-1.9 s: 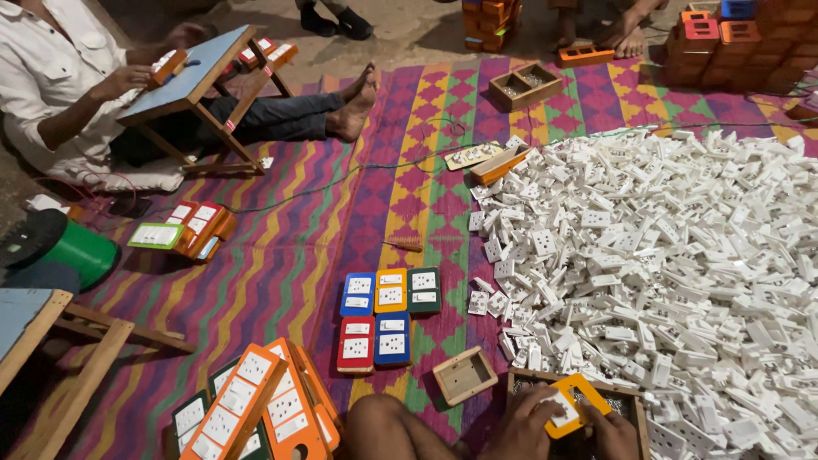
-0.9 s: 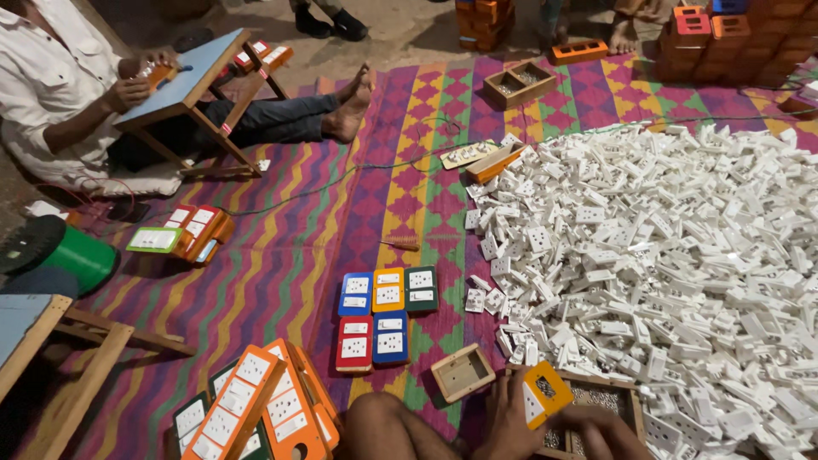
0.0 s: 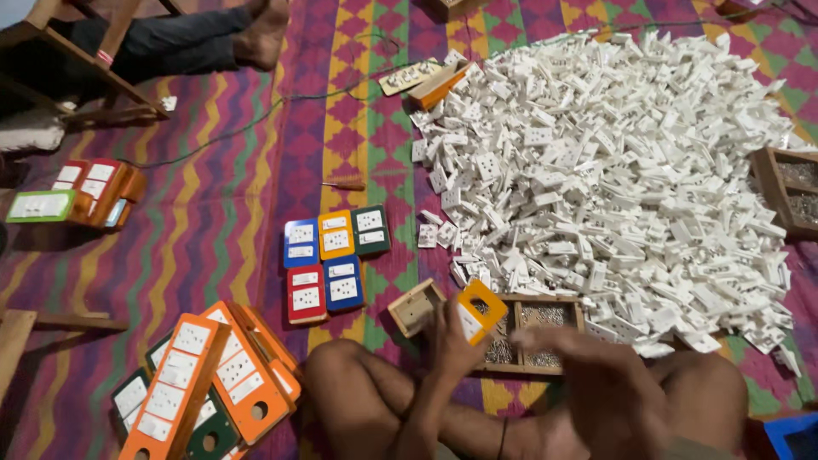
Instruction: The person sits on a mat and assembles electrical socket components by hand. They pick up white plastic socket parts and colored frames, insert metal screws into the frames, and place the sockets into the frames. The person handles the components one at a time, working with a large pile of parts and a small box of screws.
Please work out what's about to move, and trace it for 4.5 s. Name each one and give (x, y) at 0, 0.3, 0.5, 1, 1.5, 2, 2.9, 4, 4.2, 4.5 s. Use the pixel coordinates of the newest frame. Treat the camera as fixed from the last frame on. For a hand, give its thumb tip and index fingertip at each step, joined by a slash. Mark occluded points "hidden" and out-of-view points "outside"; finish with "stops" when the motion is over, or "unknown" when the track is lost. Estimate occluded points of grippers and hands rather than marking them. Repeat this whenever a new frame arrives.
yellow faceplate: (477, 312) (429, 299) (428, 302) (443, 302) (458, 299) (468, 299) (506, 328) (485, 311) (489, 311) (491, 314)
white socket module: (468, 322) (420, 306) (419, 310) (435, 308) (448, 307) (458, 307) (496, 334) (475, 318) (479, 318) (481, 320)
white switch module: hidden hidden hidden hidden hidden (516, 232) (512, 321) (488, 308) (491, 308) (495, 310)
left hand: (489, 335)/(454, 290) (441, 326)/(412, 280) (434, 334)/(411, 284) (453, 328)/(426, 281) (467, 321)/(443, 277) (477, 316)/(451, 273) (496, 346)/(492, 303) (488, 329)/(468, 290) (488, 331)/(471, 290) (488, 332)/(475, 291)
right hand: (575, 410)/(546, 373) (552, 348)/(555, 334) (544, 370)/(545, 357) (534, 311)/(538, 303) (510, 222)/(520, 218) (513, 237)/(522, 233) (512, 332)/(521, 331) (510, 338)/(514, 337) (513, 335)/(514, 335) (514, 330)/(510, 325)

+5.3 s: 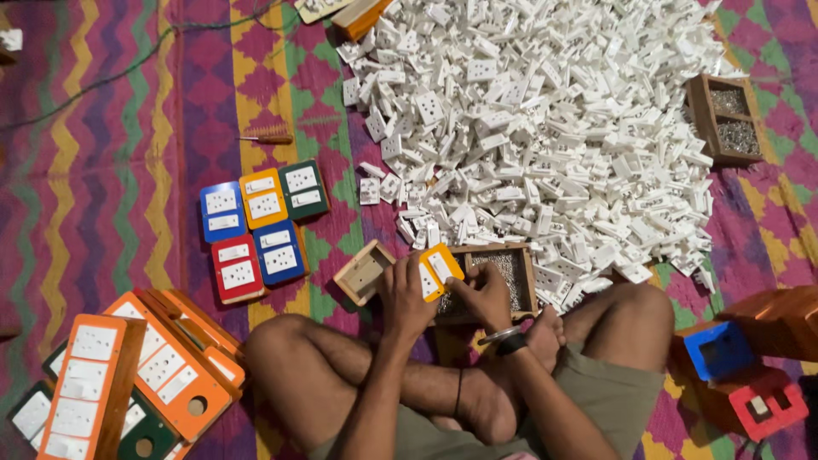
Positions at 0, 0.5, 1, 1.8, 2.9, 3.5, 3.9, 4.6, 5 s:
yellow faceplate: (437, 272) (420, 265) (434, 273) (450, 286) (428, 267) (420, 278) (427, 278) (450, 304) (448, 289)
white socket module: (428, 280) (412, 274) (425, 282) (442, 291) (422, 282) (419, 290) (425, 290) (450, 317) (448, 300)
white switch module: (440, 267) (422, 259) (437, 269) (456, 284) (432, 261) (431, 263) (430, 265) (455, 290) (453, 276)
left hand: (436, 288)/(416, 251) (426, 283)/(397, 246) (428, 292)/(416, 253) (435, 306)/(438, 261) (438, 280)/(429, 263) (415, 273)/(413, 263) (416, 271)/(419, 259) (433, 297)/(446, 287) (431, 284)/(450, 277)
right hand: (452, 281)/(469, 280) (442, 295)/(444, 293) (460, 283)/(458, 279) (456, 272)/(460, 268) (487, 261)/(486, 257) (473, 300)/(474, 295) (483, 294)/(484, 291) (474, 294)/(473, 291) (475, 277)/(472, 279)

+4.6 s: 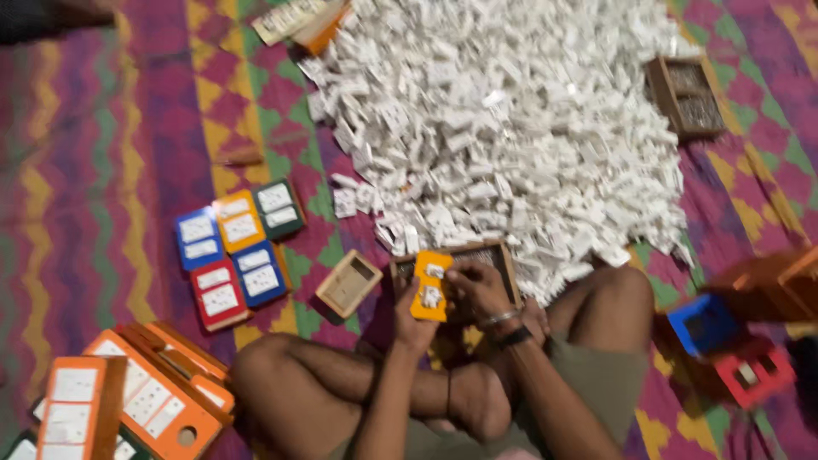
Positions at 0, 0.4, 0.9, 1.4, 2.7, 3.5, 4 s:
yellow faceplate: (431, 285) (427, 270) (428, 272) (427, 273) (426, 274) (429, 275) (415, 270)
white socket module: (431, 298) (427, 281) (427, 284) (428, 284) (426, 285) (428, 287) (416, 282)
white switch module: (435, 271) (431, 257) (430, 259) (430, 259) (427, 261) (431, 262) (415, 257)
left hand: (413, 279)/(426, 268) (409, 267)/(429, 259) (410, 267)/(428, 258) (407, 267)/(429, 257) (402, 269)/(425, 258) (409, 270)/(430, 261) (395, 266)/(416, 252)
right hand: (452, 273)/(452, 271) (452, 257)/(450, 259) (449, 260)/(447, 262) (445, 260)/(446, 257) (443, 262)/(443, 255) (445, 265)/(448, 259) (437, 285)/(432, 262)

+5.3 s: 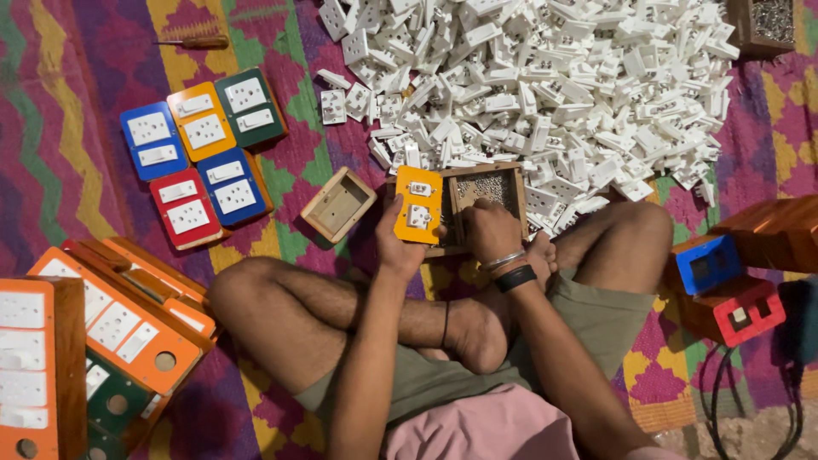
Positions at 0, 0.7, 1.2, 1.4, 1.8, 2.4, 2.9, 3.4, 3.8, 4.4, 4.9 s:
yellow faceplate: (418, 204) (433, 214) (443, 220) (443, 219) (443, 219) (436, 219) (445, 218) (446, 221) (451, 220) (453, 220) (349, 200)
white socket module: (418, 217) (429, 228) (440, 232) (441, 233) (441, 233) (437, 231) (443, 233) (444, 235) (447, 234) (450, 236) (383, 218)
white switch module: (419, 189) (436, 202) hidden hidden hidden hidden (457, 206) (459, 206) (460, 208) (399, 199) (349, 192)
left hand: (398, 199)/(417, 188) (422, 206)/(425, 197) (439, 211)/(440, 201) (442, 213)/(441, 201) (442, 212)/(441, 201) (431, 210)/(435, 198) (445, 214)/(446, 203) (446, 217)/(447, 206) (449, 218)/(449, 206) (453, 220)/(452, 208) (370, 226)/(359, 197)
right hand: (473, 221)/(467, 218) (463, 201)/(465, 197) (457, 208)/(456, 202) (458, 209)/(458, 202) (458, 204)/(460, 200) (450, 206)/(453, 197) (464, 195)/(467, 196) stops

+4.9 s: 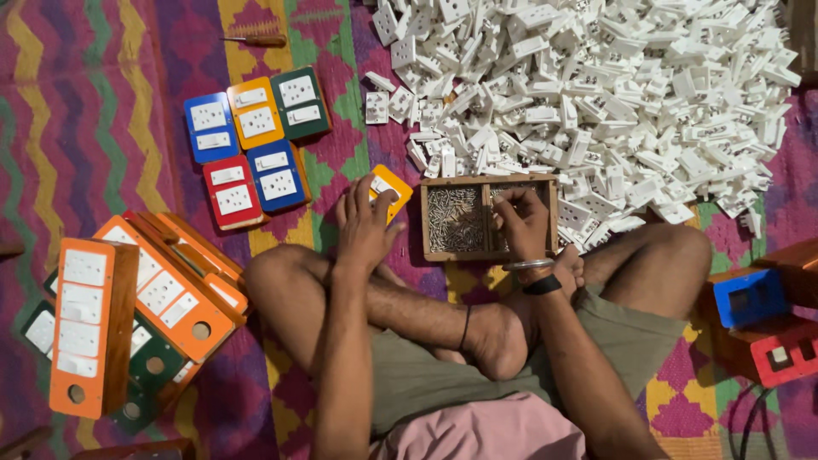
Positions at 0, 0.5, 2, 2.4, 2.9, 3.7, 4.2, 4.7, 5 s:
yellow faceplate: (383, 195) (357, 178) (330, 148) (361, 154) (320, 160) stops
white socket module: (415, 215) (356, 192) (336, 161) (358, 165) (322, 169) stops
white switch module: (383, 188) (358, 170) (327, 139) (354, 140) (316, 144) stops
small wooden switch box: (378, 204) (355, 187) (339, 152) (365, 161) (323, 166) stops
red faceplate: hidden hidden outside outside (382, 214) (373, 212) (380, 214) (445, 200) (421, 196)
small wooden switch box: hidden hidden outside outside (377, 224) hidden hidden (365, 221) (365, 221)
left hand: (402, 222)/(393, 193) (376, 198)/(362, 171) (366, 159)/(337, 149) (385, 156)/(348, 145) (354, 204)/(363, 198) (363, 190)/(355, 180) (393, 227)/(355, 182) (427, 205)/(421, 180) (394, 190)/(414, 175)
right hand: (498, 200)/(502, 200) (486, 205)/(491, 204) outside outside (388, 266)/(390, 201) (440, 212)/(450, 197) (439, 215)/(447, 204) (479, 203)/(466, 205) (495, 118)/(507, 122)

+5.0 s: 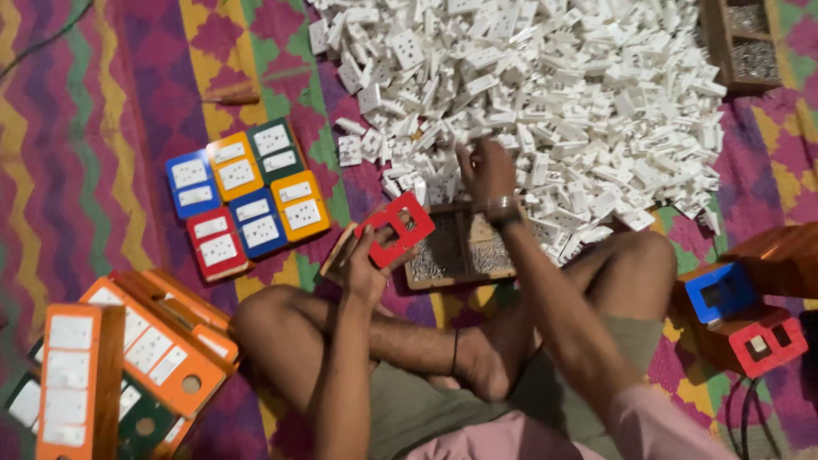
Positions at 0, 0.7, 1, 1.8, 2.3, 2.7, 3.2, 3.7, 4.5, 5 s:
red faceplate: (395, 230) (424, 230) (419, 236) (395, 231) (398, 231) (408, 232) (414, 232) (417, 233) (421, 234) (385, 224)
white socket module: hidden (417, 238) (414, 239) (389, 238) (392, 238) (402, 239) (408, 239) (412, 238) (416, 240) (379, 232)
left hand: (368, 227)/(387, 211) (402, 244)/(413, 220) (397, 239)/(409, 231) (370, 228)/(388, 214) (374, 229)/(395, 216) (387, 229)/(402, 219) (394, 231)/(407, 222) (399, 233)/(408, 216) (404, 234)/(416, 221) (359, 228)/(379, 212)
right hand: (455, 151)/(467, 153) (425, 221)/(426, 245) (409, 259)/(416, 242) (429, 265)/(426, 258) (431, 257)/(433, 253) (426, 255)/(420, 251) (426, 253)/(421, 250) (429, 251)/(427, 249) (425, 250)/(434, 252) (421, 267)/(422, 261)

